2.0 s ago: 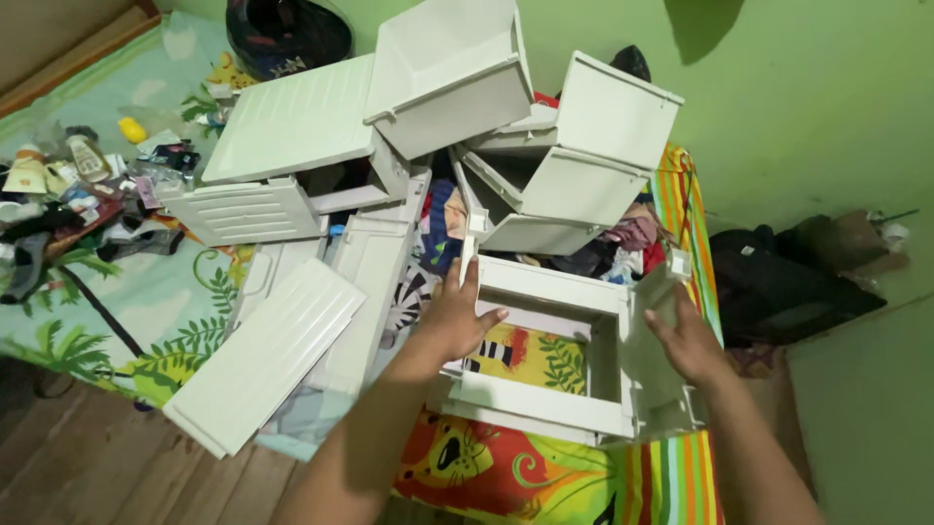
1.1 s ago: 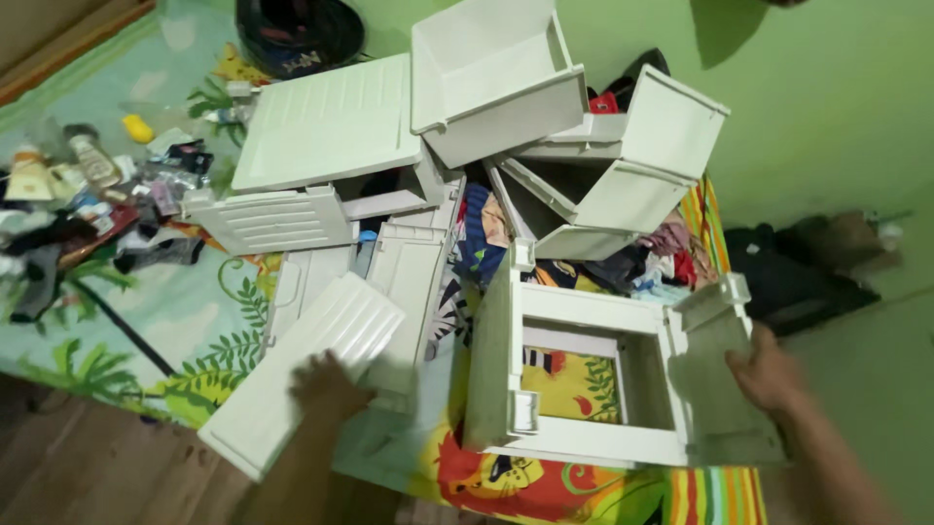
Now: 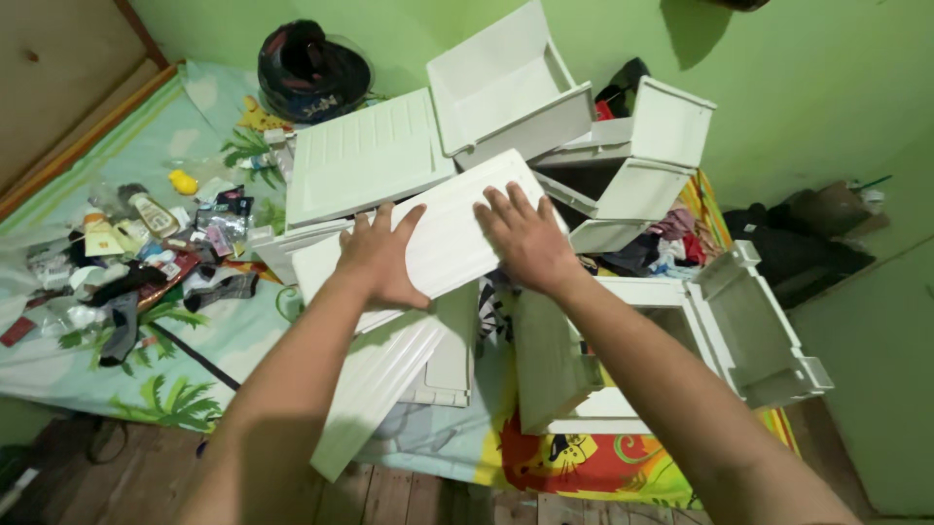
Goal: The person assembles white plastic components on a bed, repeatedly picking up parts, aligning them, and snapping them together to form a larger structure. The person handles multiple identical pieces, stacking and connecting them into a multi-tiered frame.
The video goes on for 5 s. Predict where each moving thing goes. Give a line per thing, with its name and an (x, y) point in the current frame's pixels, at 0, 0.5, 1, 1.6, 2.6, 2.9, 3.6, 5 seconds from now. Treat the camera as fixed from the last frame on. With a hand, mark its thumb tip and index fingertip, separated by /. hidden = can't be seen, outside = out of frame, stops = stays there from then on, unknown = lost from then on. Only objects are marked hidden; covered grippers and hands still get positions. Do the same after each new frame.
white ribbed plastic panel: (426, 241) (578, 141) (724, 74) (710, 187) (635, 225) (626, 233) (631, 239) (635, 241)
left hand: (423, 309)/(419, 207) (542, 144)/(553, 136) (664, 116)/(647, 109) (612, 174)/(596, 125) (543, 211)/(517, 183) (540, 219)/(517, 205) (536, 221)/(525, 220) (531, 226)/(521, 224)
right hand: (497, 236)/(475, 196) (698, 95)/(691, 82) (734, 128)/(726, 110) (720, 179)/(724, 174) (691, 220)/(687, 211) (679, 232)/(670, 220) (684, 235)/(672, 231) (717, 241)/(714, 242)

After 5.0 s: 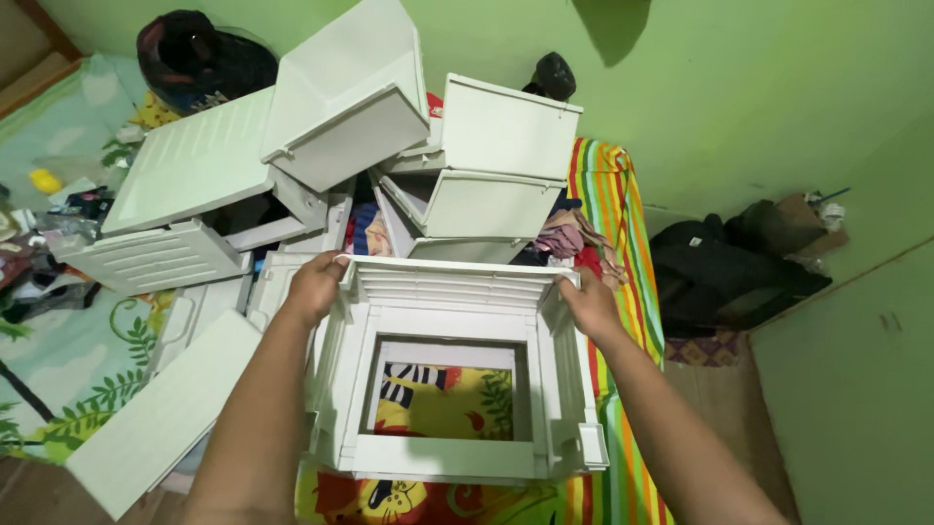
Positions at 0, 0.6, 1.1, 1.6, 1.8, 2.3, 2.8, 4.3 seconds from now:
white plastic cabinet base frame: (452, 388) (452, 388) (452, 388) (453, 385) (458, 383) (460, 388) (460, 387) (416, 335)
white ribbed plastic panel: (452, 281) (448, 284) (453, 283) (440, 278) (441, 281) (443, 280) (476, 292) (481, 261)
white plastic drawer: (347, 95) (347, 95) (347, 95) (347, 95) (347, 95) (347, 95) (347, 95) (438, 100)
left hand: (345, 260)/(344, 255) (339, 259)/(336, 257) (381, 275)/(380, 251) (373, 275)/(375, 255) (371, 271)/(373, 250) (374, 270)/(336, 235) (259, 264)/(230, 253) (232, 244)/(232, 222)
right hand: (560, 280)/(568, 277) (549, 279)/(564, 255) (528, 307)/(529, 255) (470, 307)/(488, 241) (477, 322)/(480, 242) (446, 285)/(472, 245) (357, 248)/(386, 234) (463, 119)/(492, 121)

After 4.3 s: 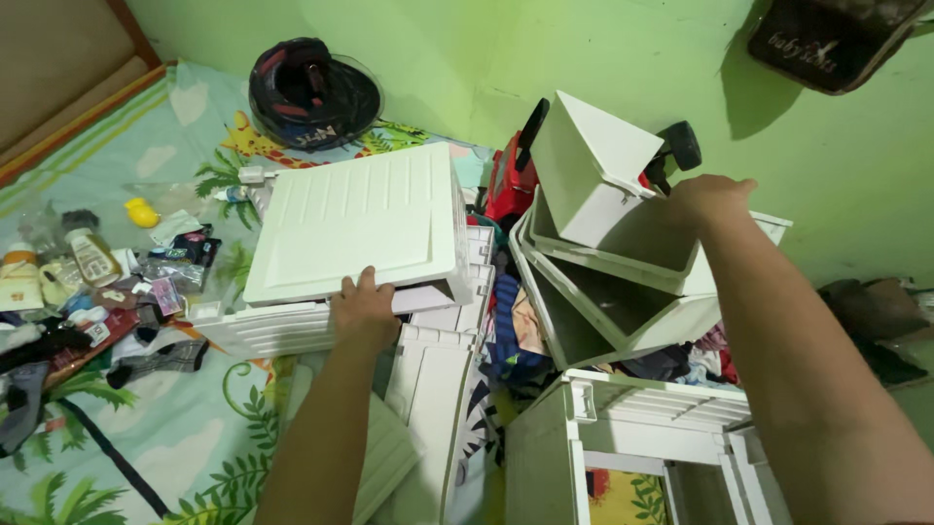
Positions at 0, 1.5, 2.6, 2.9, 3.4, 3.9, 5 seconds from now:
white plastic drawer: (598, 172) (596, 139) stops
white U-shaped tier frame with hinged sides: (285, 324) (282, 328) (131, 290) (121, 262) (291, 256) (505, 270) (604, 319)
white plastic cabinet top section: (362, 226) (350, 218) (412, 198) (393, 234) (420, 253) (451, 275) (451, 275)
left hand: (389, 318)/(386, 290) (293, 339)/(285, 306) (84, 252)/(90, 225) (59, 205)/(44, 175) (366, 191)/(355, 171) outside/(874, 155) (868, 522)/(809, 476)
right hand: (660, 208)/(685, 211) (464, 211)/(458, 198) (532, 186)/(526, 168) (497, 236)/(496, 202) (428, 272)/(383, 272) (689, 270)/(599, 255) (758, 309)/(706, 315)

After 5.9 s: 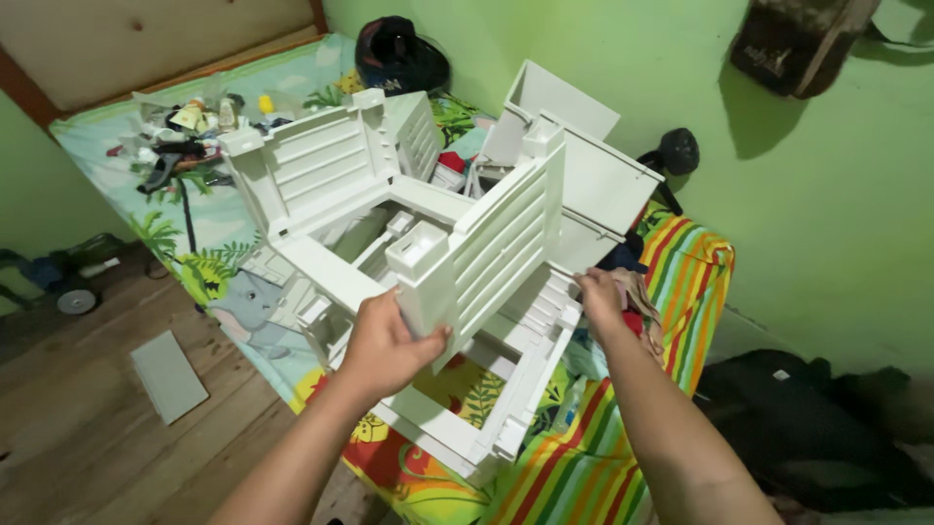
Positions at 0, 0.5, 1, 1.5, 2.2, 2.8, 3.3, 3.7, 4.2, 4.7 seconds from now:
white U-shaped tier frame with hinged sides: (394, 233) (429, 268) (439, 280) (447, 298) (431, 299) (426, 305) (425, 306) (421, 297) (407, 303) (409, 297)
left hand: (447, 332)/(442, 310) (488, 383)/(479, 373) (511, 420)/(507, 405) (563, 438)/(566, 398) (533, 473)/(522, 390) (519, 468)/(520, 406) (515, 476)/(517, 411) (492, 357)/(508, 333) (565, 308)/(566, 283) (561, 307)/(568, 284)
right hand: (578, 277)/(582, 270) (589, 299)/(584, 294) (588, 304)/(577, 294) (613, 289)/(580, 291) (598, 298)/(570, 294) (599, 295)/(574, 295) (595, 299)/(571, 288) (596, 297)/(573, 297) (612, 297)/(585, 296) (614, 296)/(592, 277)

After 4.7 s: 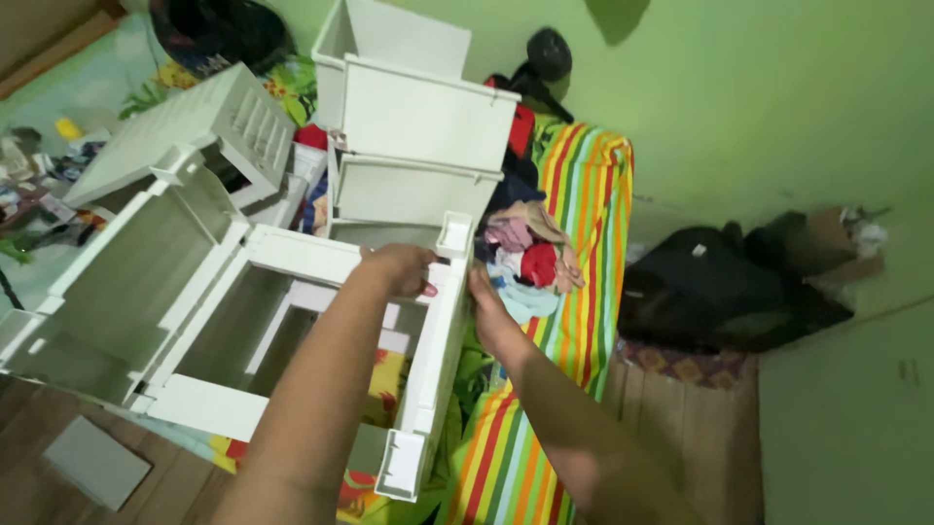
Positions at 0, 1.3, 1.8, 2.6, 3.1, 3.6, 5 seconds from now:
white U-shaped tier frame with hinged sides: (277, 335) (303, 353) (313, 356) (314, 363) (341, 350) (323, 344) (323, 344)
left hand: (432, 296)/(438, 267) (171, 417)/(162, 366) (180, 417)/(176, 395) (169, 420)/(182, 397) (187, 421)/(196, 404) (29, 329)/(99, 303) (75, 215)/(119, 183)
right hand: (477, 270)/(459, 252) (166, 440)/(195, 354) (194, 434)/(201, 356) (202, 406)/(209, 355) (228, 360)/(252, 347) (590, 524)/outside (456, 324)/(493, 296)

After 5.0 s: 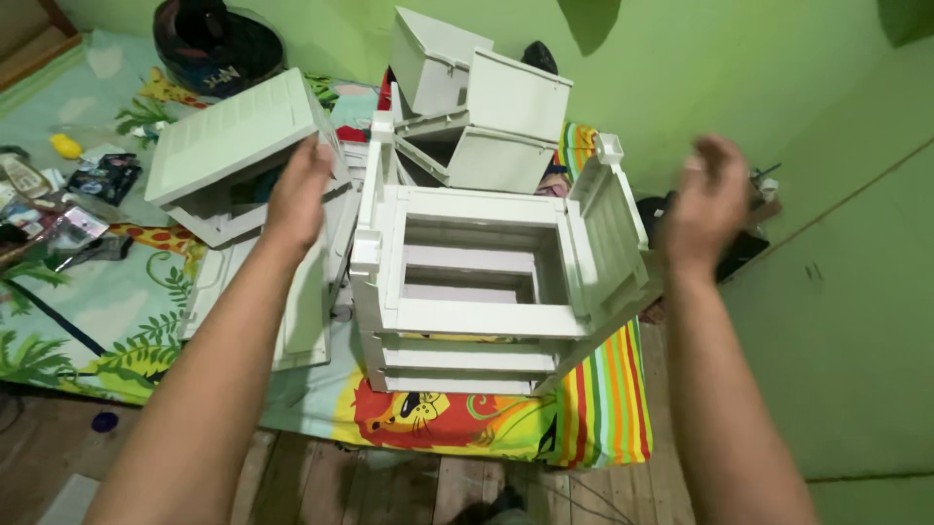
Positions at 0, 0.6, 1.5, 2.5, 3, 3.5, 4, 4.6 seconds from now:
white plastic cabinet base frame: (467, 362) (467, 362) (467, 362) (467, 362) (467, 362) (467, 362) (467, 362) (454, 325)
white U-shaped tier frame with hinged sides: (482, 260) (485, 276) (524, 301) (517, 315) (506, 312) (472, 299) (479, 304) (467, 284)
left hand: (326, 154)/(314, 138) (390, 133)/(344, 88) (312, 174)/(325, 174) (377, 218)/(393, 221) (377, 191)/(396, 211) (325, 137)/(365, 150) (329, 136)/(362, 141) (338, 131)/(366, 141)
right hand: (692, 166)/(700, 151) (432, 143)/(441, 136) (425, 201)/(437, 200) (436, 150)/(444, 156) (461, 159)/(469, 165) (739, 157)/(683, 164) (644, 179)/(593, 187) (620, 177)/(569, 185)

